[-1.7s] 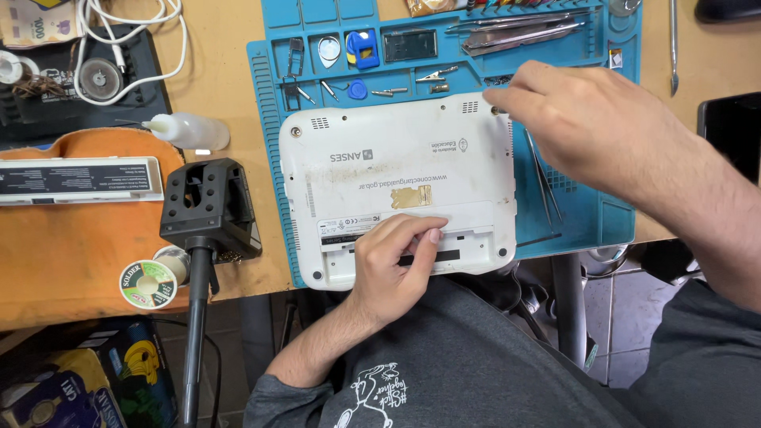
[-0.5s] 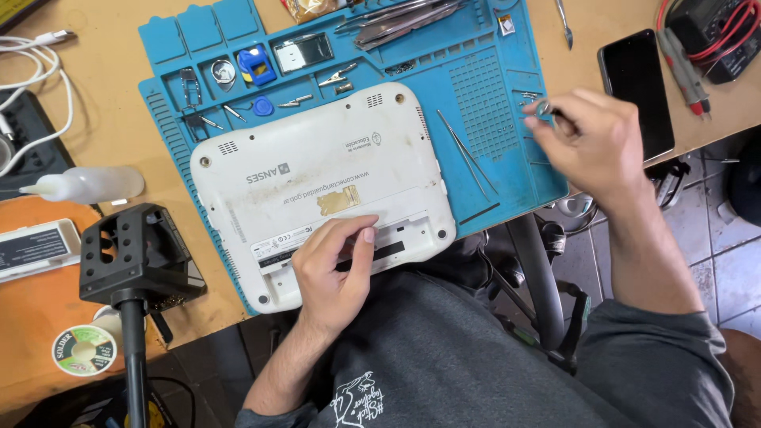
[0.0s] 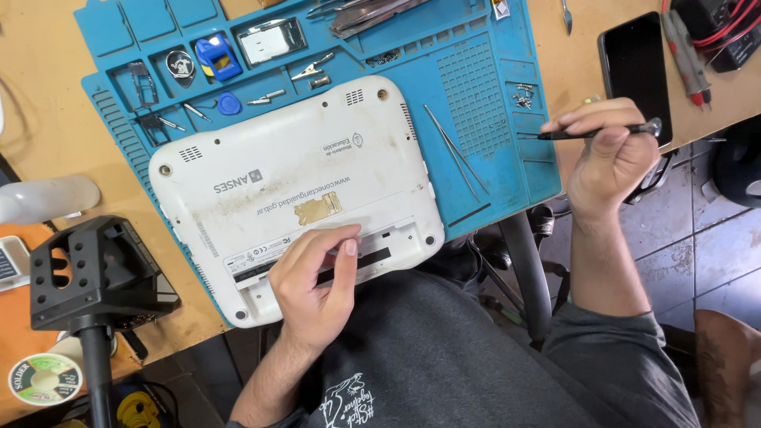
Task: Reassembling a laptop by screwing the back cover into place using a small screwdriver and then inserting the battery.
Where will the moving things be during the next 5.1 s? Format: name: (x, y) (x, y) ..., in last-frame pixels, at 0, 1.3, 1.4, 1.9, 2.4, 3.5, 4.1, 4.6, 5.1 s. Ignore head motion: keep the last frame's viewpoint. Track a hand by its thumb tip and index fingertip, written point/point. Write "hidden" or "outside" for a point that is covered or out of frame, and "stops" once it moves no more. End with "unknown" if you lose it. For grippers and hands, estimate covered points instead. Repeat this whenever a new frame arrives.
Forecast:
small black screwdriver with silver cap: (591, 132) (445, 225) (440, 228) (434, 234) (427, 234) (401, 283) (404, 284) (380, 280) (381, 277)
left hand: (347, 240)/(357, 232) (377, 249)/(367, 239) (373, 244)/(362, 237) (370, 243)/(364, 246) (368, 246)/(364, 247) (297, 266)/(297, 271) (295, 270)/(294, 275) stops
right hand: (618, 131)/(574, 132) (463, 238)/(433, 230) (456, 242)/(427, 232) (447, 251)/(421, 238) (414, 246)/(406, 219) (410, 288)/(412, 291) (402, 292)/(407, 294) (419, 276)/(380, 284) (420, 284)/(381, 283)

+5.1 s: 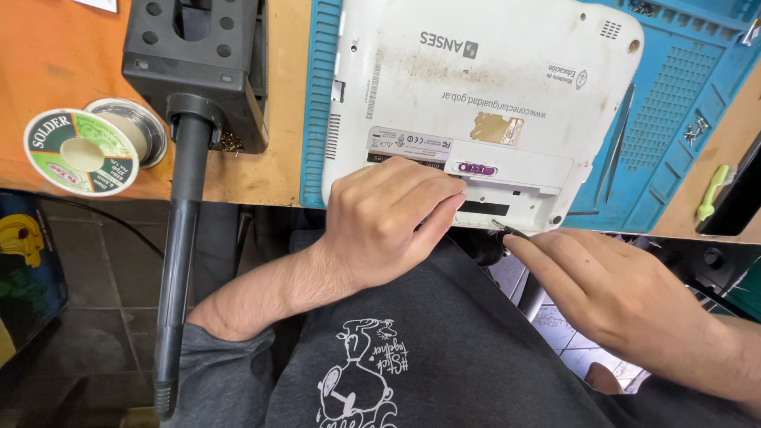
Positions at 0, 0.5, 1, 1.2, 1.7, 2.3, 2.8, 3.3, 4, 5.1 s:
small black screwdriver with silver cap: (514, 233) (501, 228) (500, 226) (507, 236) (526, 234) (758, 192) (744, 172) (749, 162) outside (650, 229)
left hand: (459, 183)/(458, 194) (458, 183)/(457, 191) (458, 182)/(457, 190) (456, 184)/(457, 190) (441, 191)/(449, 162) (457, 219)/(439, 167) (453, 186)/(446, 166) (524, 194)/(517, 195) (526, 194)/(523, 191) (550, 182)/(550, 178)
right hand: (557, 259)/(516, 239) (552, 249)/(509, 235) (508, 264)/(509, 223) (541, 259)/(501, 243) (535, 266)/(524, 252) (753, 172)/outside (734, 154)/outside (746, 147)/outside (758, 160)/outside (613, 210)/(703, 227)

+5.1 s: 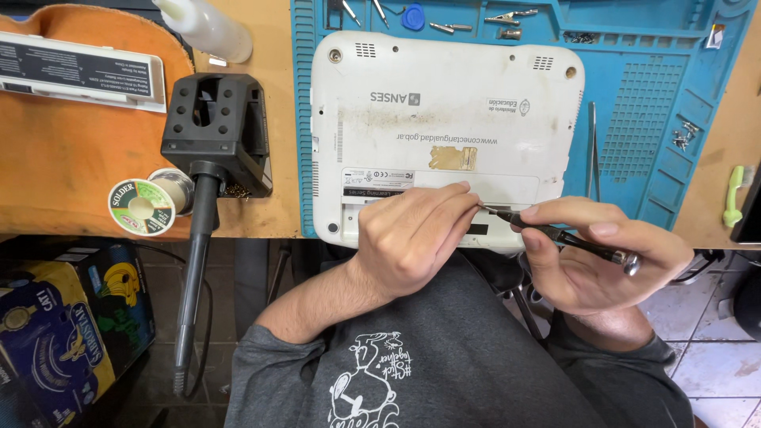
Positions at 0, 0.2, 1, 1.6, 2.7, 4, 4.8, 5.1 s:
small black screwdriver with silver cap: (564, 237) (558, 240) (477, 248) (459, 253) (430, 251) (433, 251) (517, 288) (723, 233)
left hand: (473, 202)/(474, 199) (473, 205)/(473, 200) (390, 201)/(385, 212) (384, 213)/(380, 219) (371, 221)/(372, 226) (279, 252)/(332, 190) (399, 198)/(361, 152) (401, 200)/(368, 148)
right hand: (534, 222)/(604, 230) (529, 229)/(597, 234) (460, 252)/(503, 239) (454, 261)/(477, 256) (461, 279)/(427, 261) (458, 270)/(431, 259) (495, 280)/(494, 288) (716, 216)/(733, 212)

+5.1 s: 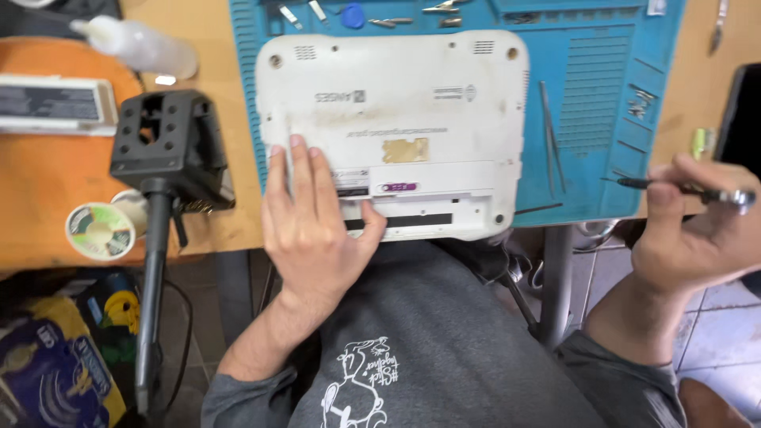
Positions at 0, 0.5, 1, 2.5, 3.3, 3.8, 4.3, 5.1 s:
small black screwdriver with silver cap: (678, 188) (692, 118) (686, 128) (538, 185) (503, 202) (482, 223) (435, 234) (369, 238)
left hand: (359, 197)/(316, 150) (353, 199)/(317, 149) (398, 206)/(388, 210) (448, 192)/(434, 167) (434, 186)/(433, 187) (434, 198)/(428, 201) (402, 221)/(381, 184) (294, 215)/(300, 212)
right hand: (668, 172)/(685, 166) (690, 103)/(716, 117) (683, 112)/(713, 122) (526, 182)/(565, 178) (490, 202)/(530, 201) (469, 225)/(543, 213) (423, 225)/(482, 259) (370, 244)/(384, 239)

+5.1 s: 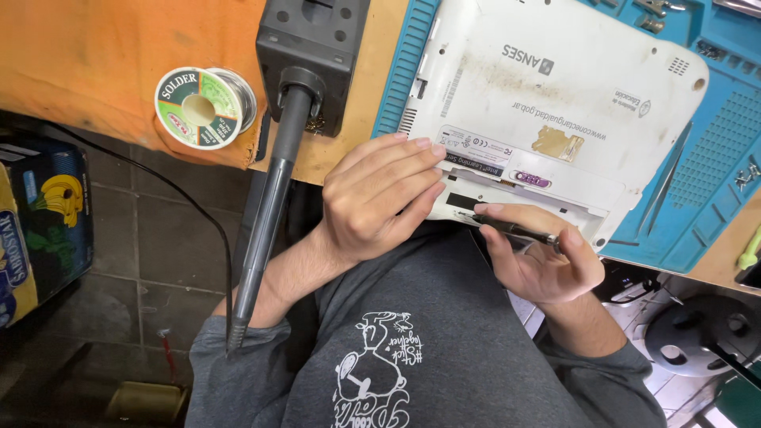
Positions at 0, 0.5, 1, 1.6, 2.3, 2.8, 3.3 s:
small black screwdriver with silver cap: (511, 228) (498, 226) (484, 236) (486, 233) (479, 247) (488, 258) (607, 239)
left hand: (441, 175)/(443, 173) (438, 177)/(441, 173) (434, 178)/(439, 175) (441, 179)/(439, 178) (443, 184)/(439, 183) outside unknown
right hand: (487, 231)/(565, 240) (478, 230)/(548, 241) (477, 235)/(505, 250) (465, 245)/(491, 234) (453, 249)/(479, 258) (473, 234)/(507, 286) (583, 246)/(660, 245)

